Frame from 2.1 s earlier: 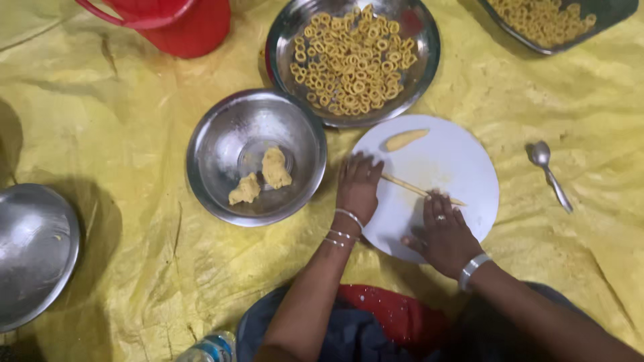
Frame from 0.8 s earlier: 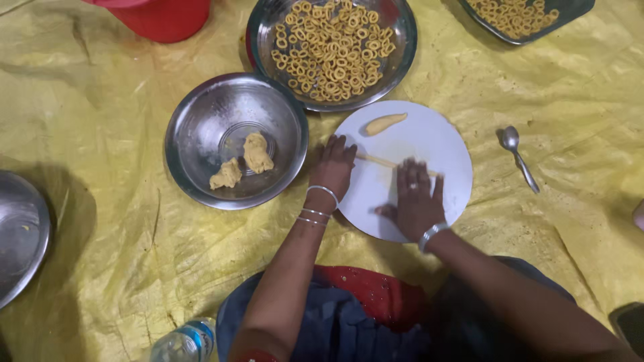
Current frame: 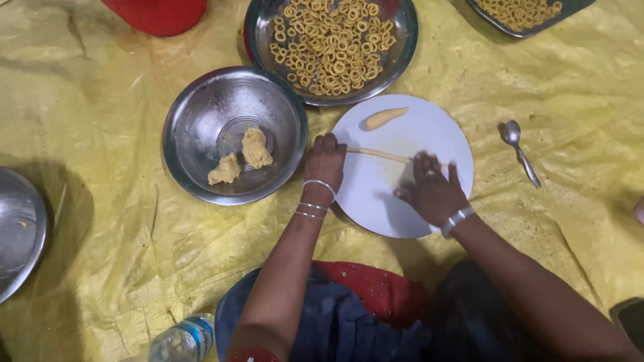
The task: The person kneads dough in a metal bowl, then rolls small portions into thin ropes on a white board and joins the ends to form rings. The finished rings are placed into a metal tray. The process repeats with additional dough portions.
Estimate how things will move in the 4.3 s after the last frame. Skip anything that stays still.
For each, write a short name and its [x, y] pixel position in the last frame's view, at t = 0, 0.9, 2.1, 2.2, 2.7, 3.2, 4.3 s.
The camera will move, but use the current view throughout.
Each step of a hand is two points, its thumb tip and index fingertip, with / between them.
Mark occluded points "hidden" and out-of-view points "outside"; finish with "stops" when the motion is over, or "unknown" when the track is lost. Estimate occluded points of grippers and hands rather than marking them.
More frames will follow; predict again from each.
left hand: [337, 157]/[342, 148] [345, 156]/[341, 136] [342, 153]/[342, 121] [342, 152]/[344, 122] [340, 152]/[343, 123] [341, 151]/[345, 123] [334, 155]/[345, 128]
right hand: [398, 194]/[419, 156] [398, 204]/[422, 162] [398, 187]/[424, 147] [400, 185]/[423, 146] [399, 192]/[423, 150] [381, 192]/[401, 148] [402, 206]/[422, 165]

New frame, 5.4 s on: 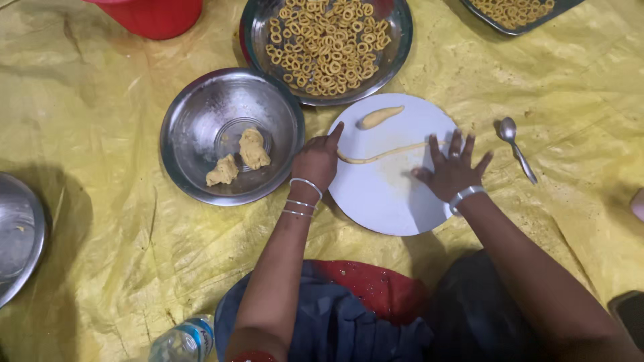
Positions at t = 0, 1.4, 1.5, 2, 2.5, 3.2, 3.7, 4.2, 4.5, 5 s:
left hand: [331, 148]/[341, 124] [331, 148]/[341, 121] [330, 148]/[341, 121] [334, 146]/[341, 120] [333, 146]/[341, 120] [332, 147]/[340, 121] [341, 153]/[339, 134] [345, 154]/[338, 138] [349, 159]/[339, 137] [337, 140]/[333, 127]
right hand: [413, 172]/[434, 136] [409, 181]/[428, 147] [411, 183]/[433, 149] [414, 176]/[439, 140] [404, 186]/[430, 145] [373, 189]/[391, 146] [353, 193]/[374, 145] [352, 206]/[370, 157] [352, 203]/[370, 152] [339, 198]/[352, 151]

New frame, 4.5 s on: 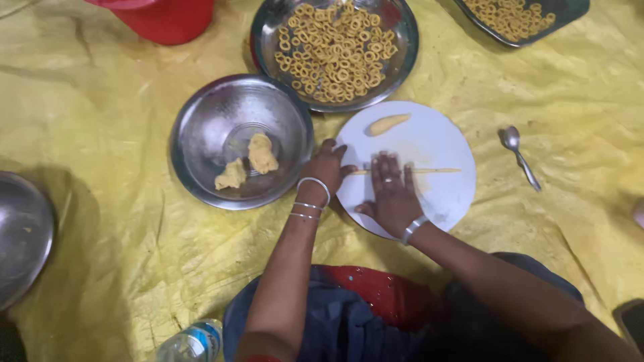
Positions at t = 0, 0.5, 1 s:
left hand: [354, 169]/[344, 148] [343, 151]/[338, 138] [338, 152]/[339, 136]
right hand: [357, 213]/[375, 163] [344, 208]/[357, 162] [337, 192]/[352, 153]

